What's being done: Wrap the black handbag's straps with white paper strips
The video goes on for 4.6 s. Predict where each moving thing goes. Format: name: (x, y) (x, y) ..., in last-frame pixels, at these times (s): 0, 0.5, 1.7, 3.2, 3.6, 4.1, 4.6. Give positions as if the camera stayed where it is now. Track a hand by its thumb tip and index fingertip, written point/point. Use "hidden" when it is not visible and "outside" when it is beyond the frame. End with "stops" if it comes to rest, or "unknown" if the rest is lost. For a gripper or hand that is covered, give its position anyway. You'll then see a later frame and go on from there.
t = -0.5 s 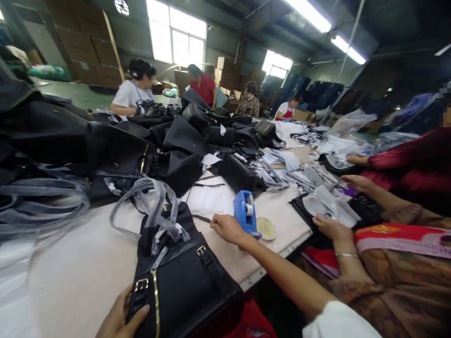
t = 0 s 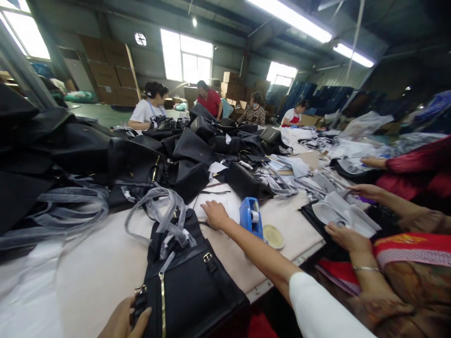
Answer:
black handbag with buckled straps: (188, 287) (190, 285) (173, 320) (175, 322) (173, 327) (170, 328) (180, 316)
white paper sheet: hidden (213, 208) (107, 336) (121, 324) (118, 330) (125, 324) (137, 297)
right hand: (207, 219)/(204, 208) (217, 196)/(214, 194) (141, 332)/(122, 328) (124, 291)/(127, 283) (134, 282)/(130, 284) (122, 296)/(126, 292) (144, 276)/(154, 279)

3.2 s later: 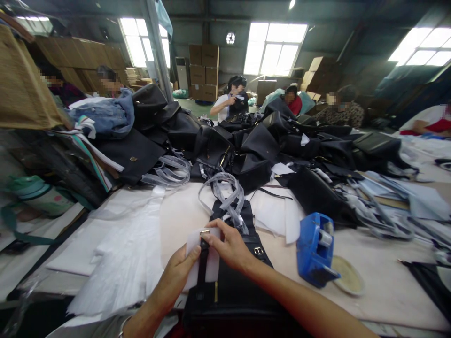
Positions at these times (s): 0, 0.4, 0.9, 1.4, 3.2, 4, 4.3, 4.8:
black handbag with buckled straps: (236, 282) (235, 284) (235, 283) (240, 281) hidden hidden (247, 271) (247, 276)
white paper sheet: (202, 257) (201, 260) (206, 259) (211, 246) hidden hidden (225, 263) (222, 263)
left hand: (201, 245)/(206, 235) (200, 244)/(206, 237) (205, 243)/(213, 238) (220, 250)/(218, 241) unknown
right hand: (206, 237)/(206, 233) (215, 235)/(208, 235) (209, 240)/(208, 239) (217, 235)/(222, 241) (337, 249)/(332, 251) (339, 277)/(338, 286) (335, 279)/(336, 288) (323, 281)/(330, 292)

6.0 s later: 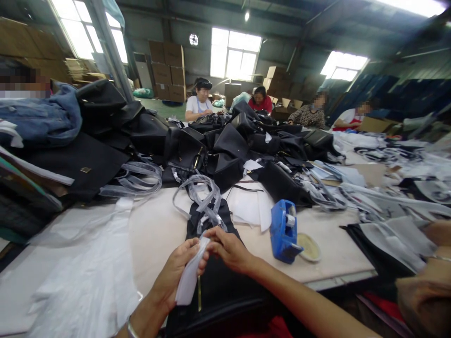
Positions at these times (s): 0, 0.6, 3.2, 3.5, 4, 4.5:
left hand: (202, 245)/(202, 243) (192, 258)/(202, 265) unknown
right hand: (211, 245)/(206, 240) (201, 239)/(198, 236) (296, 255)/(301, 263) (297, 257)/(295, 256) (285, 261)/(287, 265) (208, 272)/(201, 275)

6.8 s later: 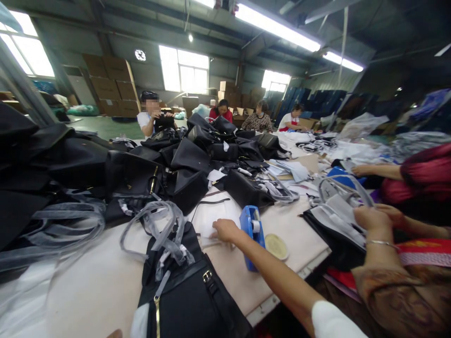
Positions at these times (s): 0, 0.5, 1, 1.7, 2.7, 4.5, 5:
black handbag with buckled straps: (187, 296) (187, 296) (187, 296) (188, 335) (188, 314) hidden hidden
white paper sheet: (216, 176) (215, 172) (187, 224) (166, 288) (235, 276) hidden hidden
right hand: (210, 234)/(215, 227) (216, 185)/(213, 183) (192, 252)/(190, 237) (209, 289)/(213, 272) (227, 249)/(225, 248) unknown

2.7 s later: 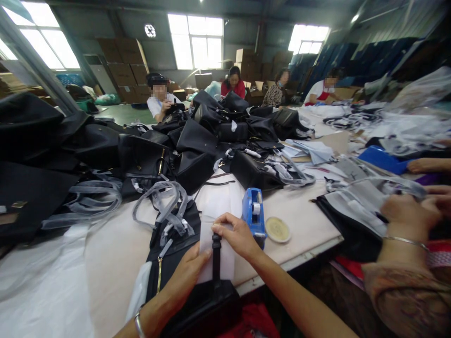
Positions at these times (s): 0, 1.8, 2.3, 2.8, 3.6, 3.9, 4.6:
black handbag with buckled straps: (180, 277) hidden hidden (196, 229) (180, 261) stops
white paper sheet: (216, 252) hidden hidden (256, 253) (230, 266) (227, 264) (224, 264)

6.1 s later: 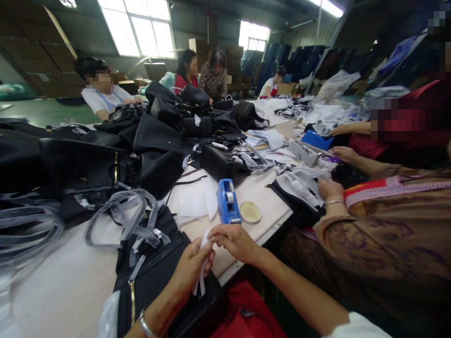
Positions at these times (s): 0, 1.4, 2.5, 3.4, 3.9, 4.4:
black handbag with buckled straps: (155, 277) (156, 278) (154, 274) (164, 254) (159, 258) (153, 261)
left hand: (212, 241)/(215, 247) (212, 243)/(217, 243) (200, 251)/(205, 251) (208, 253)/(206, 249) unknown
right hand: (215, 239)/(209, 241) (205, 232)/(202, 233) (205, 288)/(200, 247) (239, 215)/(239, 220) (240, 226)/(241, 230) (232, 237)/(230, 239)

